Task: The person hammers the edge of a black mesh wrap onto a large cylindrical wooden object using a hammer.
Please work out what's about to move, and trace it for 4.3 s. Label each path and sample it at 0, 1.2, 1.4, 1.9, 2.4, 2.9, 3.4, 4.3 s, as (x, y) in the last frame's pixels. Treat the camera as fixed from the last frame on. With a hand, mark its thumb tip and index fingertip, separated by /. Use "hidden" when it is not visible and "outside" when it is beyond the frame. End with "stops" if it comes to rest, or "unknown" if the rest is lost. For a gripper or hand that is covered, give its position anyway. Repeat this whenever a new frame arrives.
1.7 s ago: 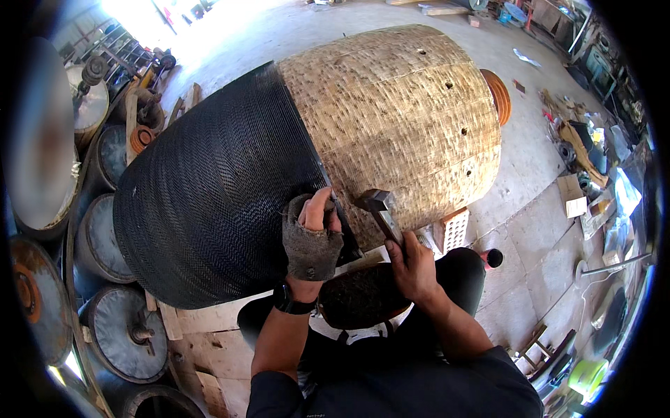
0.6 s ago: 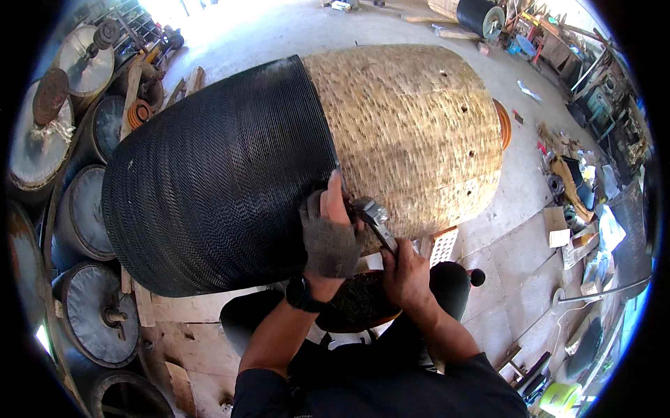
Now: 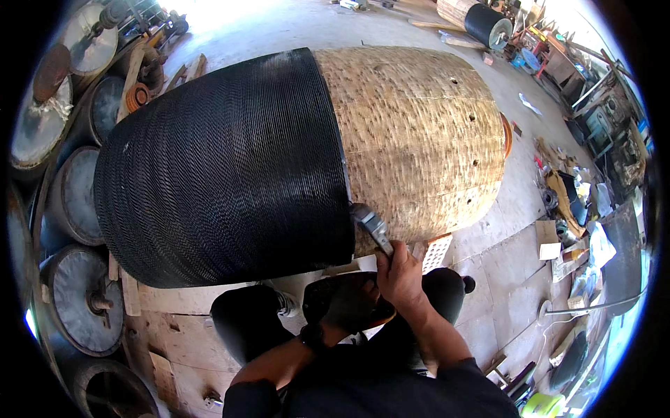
steel hammer: (376, 230) (413, 245) (380, 225) (408, 238) (395, 233) (385, 246) (389, 251) (386, 254)
large wooden drum with black mesh wrap: (319, 163) (319, 163) (319, 163) (317, 160) (318, 161) (326, 180) stops
left hand: (381, 309)/(375, 295) (329, 227)/(336, 207) (307, 177)/(320, 159) (304, 167)/(313, 149) (303, 162)/(307, 140) (289, 156)/(298, 133) (351, 249)/(351, 231) (361, 241)/(356, 215)
right hand: (379, 260)/(389, 249) (398, 265)/(402, 262) (384, 252)/(391, 241) (396, 266)/(400, 261) (392, 255)/(394, 246) (383, 271)/(396, 265) (389, 281)/(398, 281) (388, 280)/(394, 275)

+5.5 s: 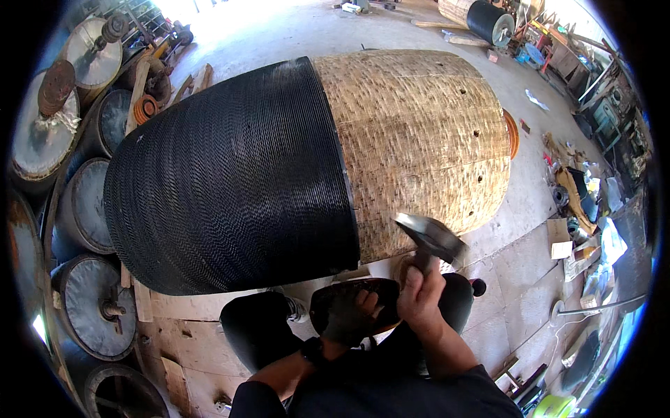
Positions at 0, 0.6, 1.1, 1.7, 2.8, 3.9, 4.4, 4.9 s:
steel hammer: (427, 247) (420, 240) (470, 283) (393, 239) (404, 235) (395, 256) (395, 258) (388, 260)
large wooden drum with black mesh wrap: (322, 167) (322, 167) (322, 167) (322, 167) (324, 164) (326, 183) stops
left hand: (381, 315)/(377, 303) (379, 306)/(376, 300) (372, 290)/(367, 276) (302, 177)/(307, 157) (296, 165)/(305, 143) (355, 252)/(363, 237) (352, 258)/(361, 237) (364, 254)/(358, 223)
right hand: (405, 267)/(410, 263) (407, 272)/(410, 262) (432, 281)/(421, 270) (396, 273)/(401, 266) (396, 273)/(403, 257) (396, 286)/(405, 286) (396, 288)/(406, 289) (393, 292)/(404, 284)

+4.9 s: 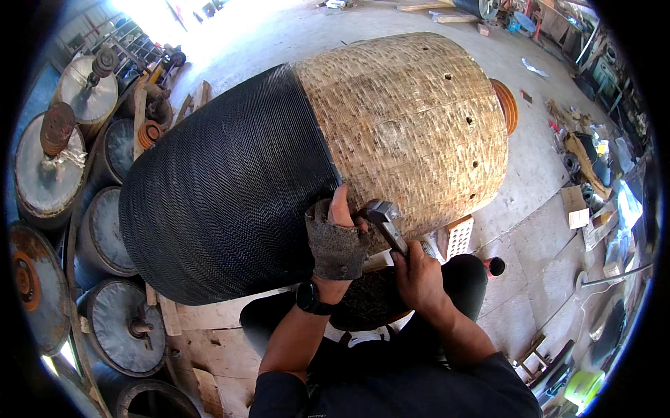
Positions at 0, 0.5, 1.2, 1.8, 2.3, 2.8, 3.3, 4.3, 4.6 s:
steel hammer: (386, 225) (390, 228) (387, 229) (425, 246) (408, 237) (392, 228) (418, 247) (399, 234) (402, 246)
large wooden drum with black mesh wrap: (323, 162) (323, 162) (323, 162) (323, 162) (323, 162) (323, 162) (322, 164) (330, 177) (332, 181)
left hand: (357, 218)/(343, 183) (357, 223)/(338, 185) (393, 300)/(392, 288) (396, 293)/(394, 284) (388, 292)/(380, 284) (341, 242)/(340, 230) (294, 197)/(297, 177) (286, 181)/(287, 161) (280, 171)/(284, 158)
right hand: (395, 259)/(406, 249) (397, 259)/(408, 256) (398, 256)/(403, 251) (407, 268)/(413, 266) (403, 257)/(408, 251) (401, 262)/(407, 256) (407, 269)/(413, 255) (401, 266)/(409, 262) (406, 276)/(414, 276)

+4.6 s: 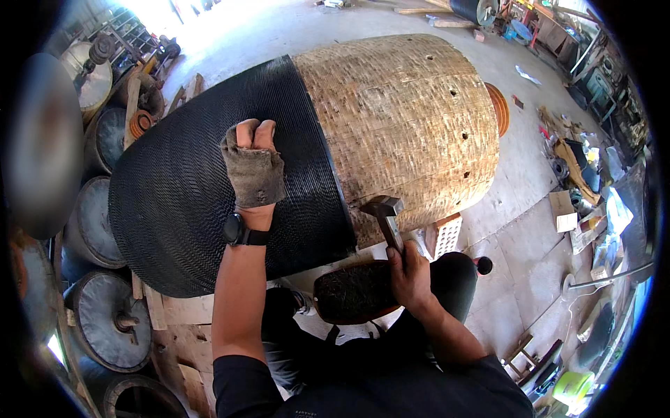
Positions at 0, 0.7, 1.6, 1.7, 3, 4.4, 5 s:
steel hammer: (386, 220) (391, 224) (384, 229) (383, 230) (398, 247) (401, 240) (388, 234)
left hand: (266, 135)/(271, 121) (362, 272)/(365, 246) (349, 230)/(342, 197) (351, 231)/(343, 197) (387, 303)/(374, 284) (342, 250)/(337, 236) (295, 178)/(304, 158)
right hand: (390, 252)/(398, 253) (394, 255)/(400, 257) (390, 259)/(398, 259) (389, 260)/(397, 259) (392, 272)/(404, 264) (396, 267)/(403, 264) (395, 259)/(401, 254)

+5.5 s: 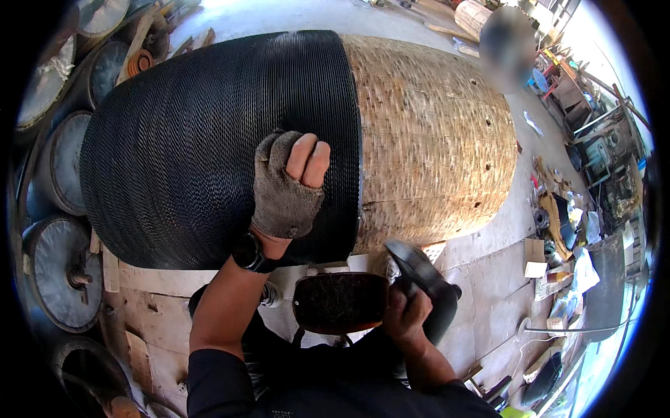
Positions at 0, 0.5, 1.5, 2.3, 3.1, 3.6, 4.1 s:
steel hammer: (414, 274) (388, 241) (407, 268) (388, 263) (387, 258) (407, 270) (388, 261)
large wooden drum with black mesh wrap: (321, 147) (321, 153) (328, 175) stops
left hand: (314, 156)/(328, 140) (314, 157)/(322, 138) (298, 135)/(309, 123) (349, 253)/(355, 240) (363, 250)/(357, 215) (362, 300)/(365, 281) (363, 321)/(363, 313)
right hand: (393, 284)/(396, 276) (385, 273)/(394, 266) (393, 282)/(404, 273) (386, 293)/(393, 290) (387, 291)/(396, 287) (395, 295)/(402, 289) (393, 291)/(396, 287)

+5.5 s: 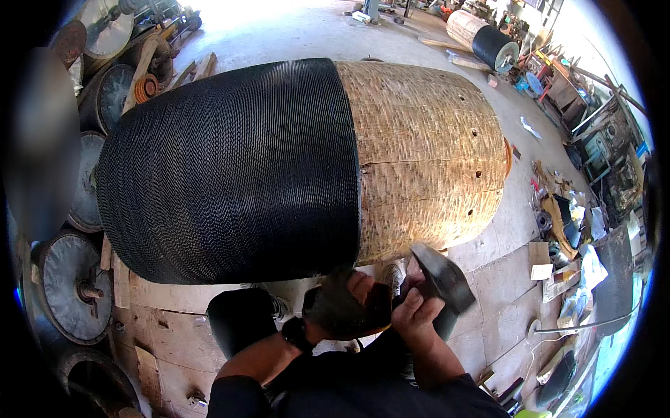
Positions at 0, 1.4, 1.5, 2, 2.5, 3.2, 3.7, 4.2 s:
steel hammer: (437, 281) (394, 253) (383, 247) (388, 259) (387, 259) (392, 260) (402, 263) (448, 298)
large wooden drum with black mesh wrap: (321, 168) (332, 181) (331, 182) stops
left hand: (372, 298)/(369, 279) (303, 180)/(314, 168) (303, 176)/(313, 165) (355, 247)/(360, 233) (361, 247)/(362, 219) (365, 303)/(365, 285) (371, 326)/(367, 316) (377, 324)/(375, 314)
right hand: (400, 279)/(403, 268) (387, 275)/(398, 265) (384, 278)/(396, 271) (388, 287)/(396, 281) (386, 286)/(393, 280) (393, 286)/(399, 281) (399, 291)/(397, 285) (402, 294)/(401, 286)

